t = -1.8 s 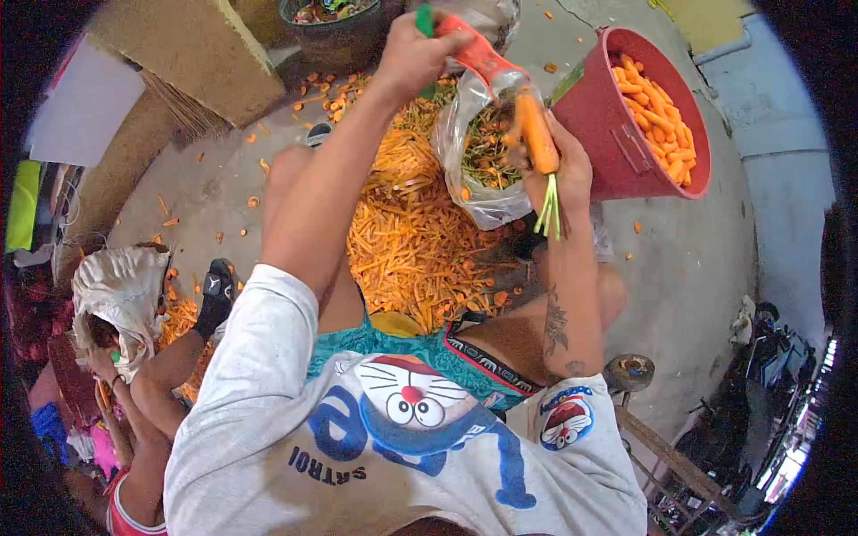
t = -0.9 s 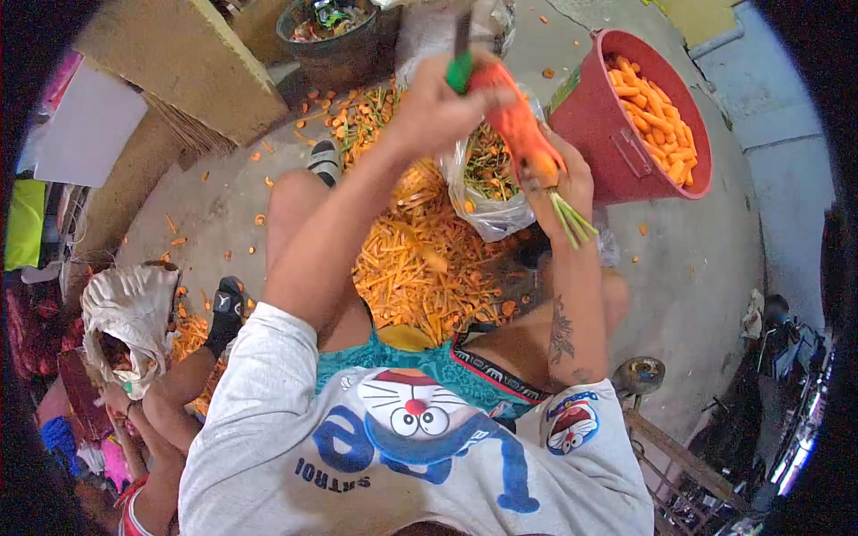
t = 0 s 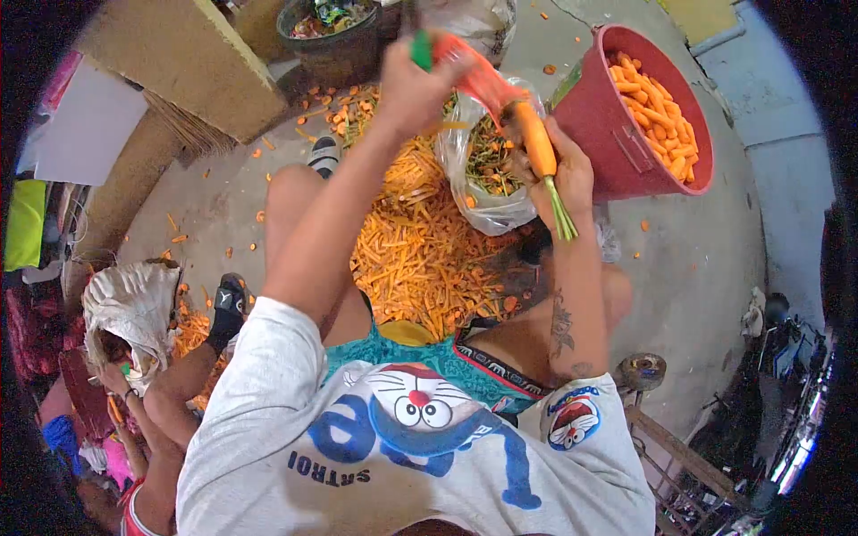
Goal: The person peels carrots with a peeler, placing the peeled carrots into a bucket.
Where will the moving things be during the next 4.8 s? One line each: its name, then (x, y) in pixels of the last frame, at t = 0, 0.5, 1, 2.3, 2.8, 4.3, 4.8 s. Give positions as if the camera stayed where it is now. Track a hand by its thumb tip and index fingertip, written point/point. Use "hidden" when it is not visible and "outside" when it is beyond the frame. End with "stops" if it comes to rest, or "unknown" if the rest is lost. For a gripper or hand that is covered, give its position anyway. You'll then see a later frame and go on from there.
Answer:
orange-red peeler: (484, 83) (501, 102) (465, 66) (464, 162) (450, 156) (397, 129) (430, 100)
green-handled knife: (418, 38) (445, 48) (400, 34) (483, 105) (473, 95) (424, 62) (419, 54)
carrot with long green stalks: (536, 139) (541, 157) (538, 142) (562, 118) (632, 105) hidden hidden
left hand: (476, 63)/(468, 56) (491, 80)/(483, 72) (455, 46)/(446, 42) (466, 125)/(457, 113) (454, 114)/(449, 102) (404, 84)/(401, 73) (428, 78)/(417, 68)
right hand: (552, 123)/(522, 115) (554, 126)/(523, 119) (557, 124)/(524, 118) (570, 126)/(571, 114) (645, 117)/(633, 94) (484, 187)/(492, 179) (540, 109)/(531, 109)

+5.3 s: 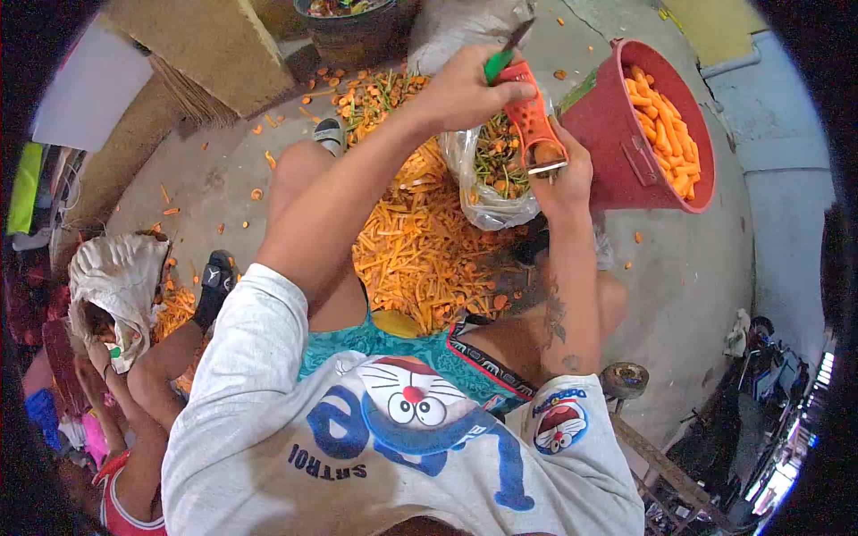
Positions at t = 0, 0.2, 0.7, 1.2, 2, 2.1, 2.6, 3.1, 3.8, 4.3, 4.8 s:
orange-red peeler: (531, 118) (495, 54) (537, 114) (493, 59) (537, 126) (499, 70) (524, 107) (510, 82) (509, 74) (487, 177) (475, 149)
green-handled knife: (507, 51) (445, 17) (497, 50) (434, 23) (489, 66) (439, 27) (472, 52) (449, 37) (444, 36) (532, 123) (501, 88)
carrot with short stem stub: (544, 153) (556, 141) (556, 153) (552, 140) (558, 161) (549, 146) (554, 150) (554, 153) (551, 146) (545, 133) (560, 120)
left hand: (532, 87)/(525, 82) (490, 37)/(483, 33) (535, 89)/(530, 82) (482, 39)/(476, 37) (533, 96)/(526, 87) (491, 42)/(482, 36) (519, 76)/(510, 70) (506, 65)/(496, 59) (498, 58)/(492, 51) (497, 135)/(501, 112) (482, 110)/(472, 92)
right hand: (560, 127)/(536, 111) (574, 133)/(544, 117) (574, 123)/(546, 110) (569, 129)/(536, 118) (572, 119)/(541, 108) (567, 129)/(535, 117) (571, 129)/(541, 114) (572, 138)/(539, 124) (574, 131)/(543, 125) (543, 131)/(539, 126) (572, 128)/(570, 114)

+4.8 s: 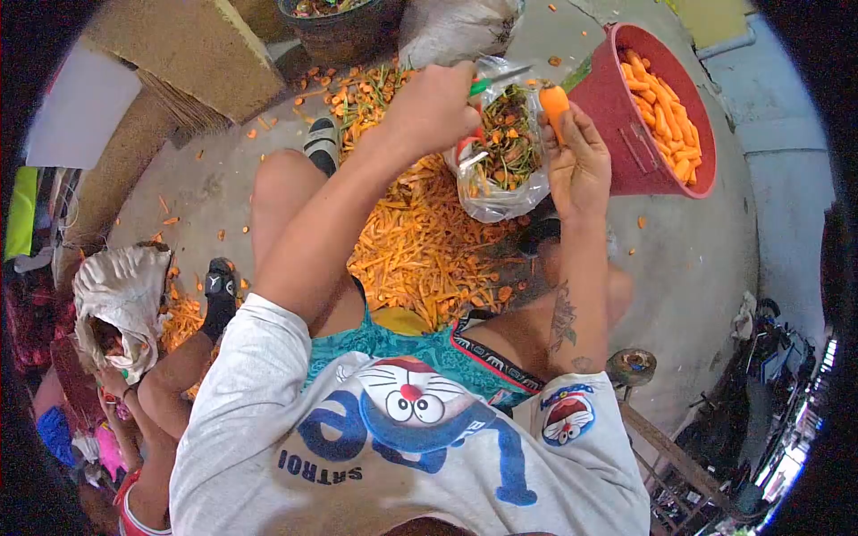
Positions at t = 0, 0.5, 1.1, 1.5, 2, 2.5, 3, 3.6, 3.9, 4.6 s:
orange-red peeler: (468, 145) (461, 150) (410, 114) (405, 100) (397, 95) (390, 92) (414, 79) (423, 111) (443, 95) (505, 54)
green-handled knife: (492, 80) (483, 88) (436, 54) (438, 38) (424, 34) (414, 34) (430, 26) (458, 57) (540, 88) (449, 11)
carrot with short stem stub: (555, 111) (592, 108) hidden hidden hidden hidden hidden hidden hidden hidden
carrot with curved pale stalk: hidden hidden hidden hidden hidden hidden (501, 127) (579, 101) (559, 103) (553, 130)
left hand: (473, 105)/(462, 86) (471, 109)/(452, 101) (412, 74)/(409, 64) (409, 60)/(408, 50) (402, 55)/(399, 47) (395, 54)/(392, 45) (416, 48)/(410, 40) (442, 73)/(437, 59) (515, 100)/(515, 78) (502, 25)/(495, 20)
right hand: (568, 119)/(565, 105) (607, 120)/(605, 105) (494, 165)/(498, 159) (485, 192)/(488, 185) (510, 178)/(503, 180) (491, 145)/(484, 123) (498, 133)/(502, 131) (604, 110)/(585, 95) (580, 109)/(565, 95) (578, 115)/(548, 98)

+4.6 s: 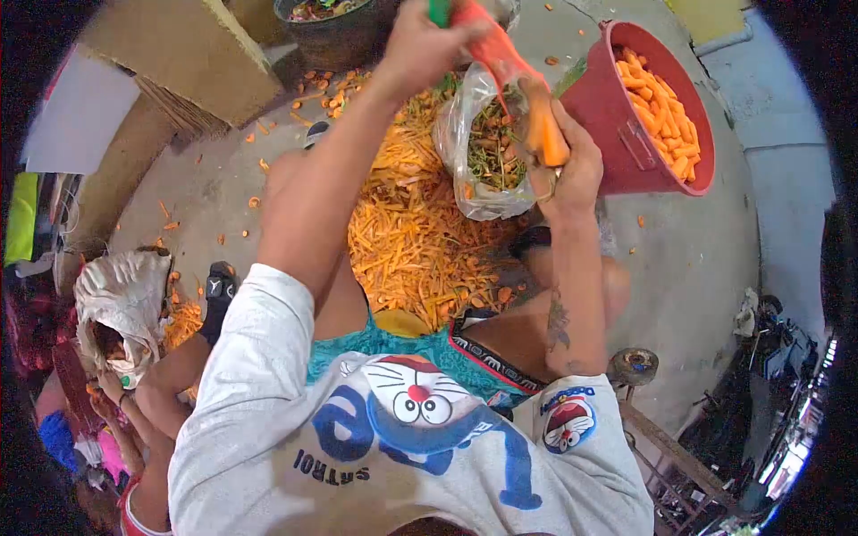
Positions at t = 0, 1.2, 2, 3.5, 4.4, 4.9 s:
orange-red peeler: (496, 54) (533, 102) (486, 35) (474, 155) (451, 135) (421, 111)
green-handled knife: (438, 12) (481, 30) (413, 12) (512, 98) (471, 72) (439, 45)
carrot with curved pale stalk: (546, 129) (553, 143) (544, 127) (546, 132) (618, 107) hidden
left hand: (492, 24)/(485, 20) (521, 44)/(507, 39) (471, 9)/(463, 12) (491, 116)/(485, 98) (459, 90)/(452, 80) (422, 64)/(416, 54)
right hand: (570, 113)/(540, 97) (571, 104)/(542, 89) (568, 116)/(533, 106) (548, 124)/(541, 128) (635, 119)/(631, 101) (513, 116)/(504, 117)

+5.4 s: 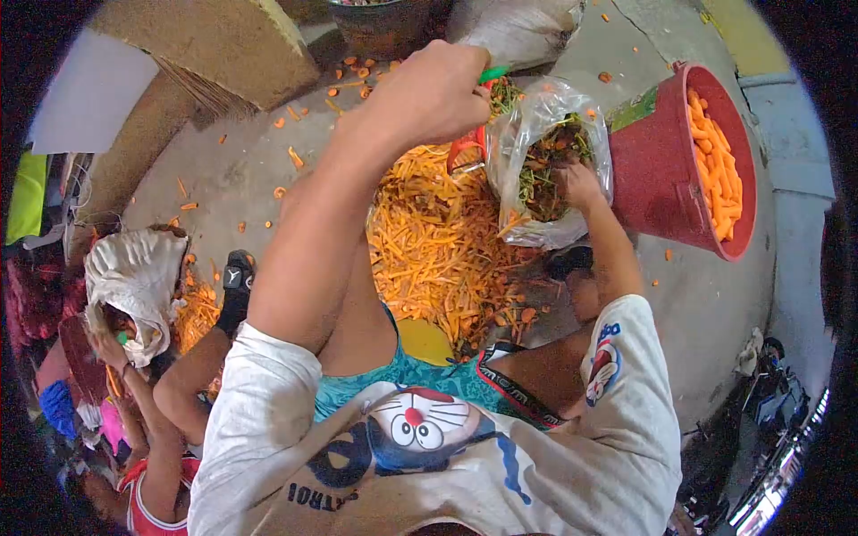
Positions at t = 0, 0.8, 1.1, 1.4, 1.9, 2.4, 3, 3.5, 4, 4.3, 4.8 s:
orange-red peeler: (466, 147) (523, 169) (516, 176) (593, 143) (574, 102) (627, 207) (611, 160) (591, 126) (623, 210) (615, 183) (600, 149)
green-handled knife: (504, 71) (556, 112) (541, 116) (561, 49) (522, 43) (621, 123) (573, 89) (533, 65) (595, 126) (573, 103) (545, 79)
thick stubby carrot: hidden (649, 163) (637, 190) (656, 215) (623, 240) (623, 243) (631, 230) (626, 233) (630, 249) (629, 235) (631, 239)
left hand: (477, 91)/(474, 76) (532, 141)/(531, 110) (522, 146)/(525, 127) (591, 116)/(579, 109) (579, 74)/(569, 69) (632, 159)/(626, 148) (613, 133)/(602, 123) (594, 97)/(584, 87) (623, 159)/(615, 145) (615, 150)/(610, 136) (606, 127)/(596, 114)
right hand: (562, 179)/(562, 176) (670, 175)/(659, 154) (660, 208)/(654, 178) (673, 211)/(660, 190) (651, 233)/(632, 208) (648, 217)/(627, 187) (652, 219)/(630, 193) (650, 224)/(630, 197) (655, 222)/(639, 190) (653, 218)/(635, 191) (656, 230)/(638, 197)

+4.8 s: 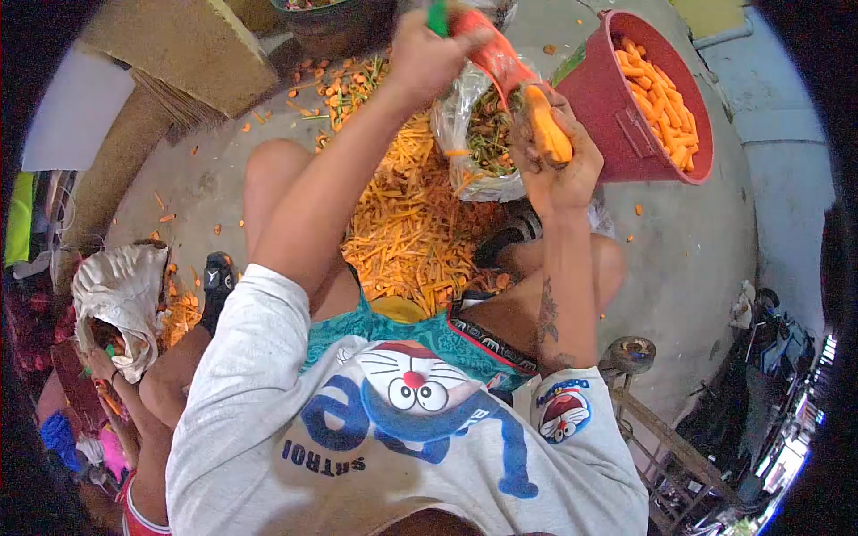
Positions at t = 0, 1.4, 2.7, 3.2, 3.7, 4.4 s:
orange-red peeler: (497, 59) hidden (424, 93) (374, 61) (387, 71) hidden
green-handled knife: (437, 16) (517, 101) (456, 27) (397, 2) (409, 11) hidden
left hand: (495, 39)/(488, 34) (481, 116)/(479, 91) (443, 55)/(431, 40) (375, 26)/(370, 19) (386, 33)/(383, 23) unknown
right hand: (567, 112)/(543, 89) (547, 110)/(524, 108) (679, 119)/(658, 95) (500, 137)/(515, 126) (495, 150)/(494, 133) (482, 139)/(490, 135)

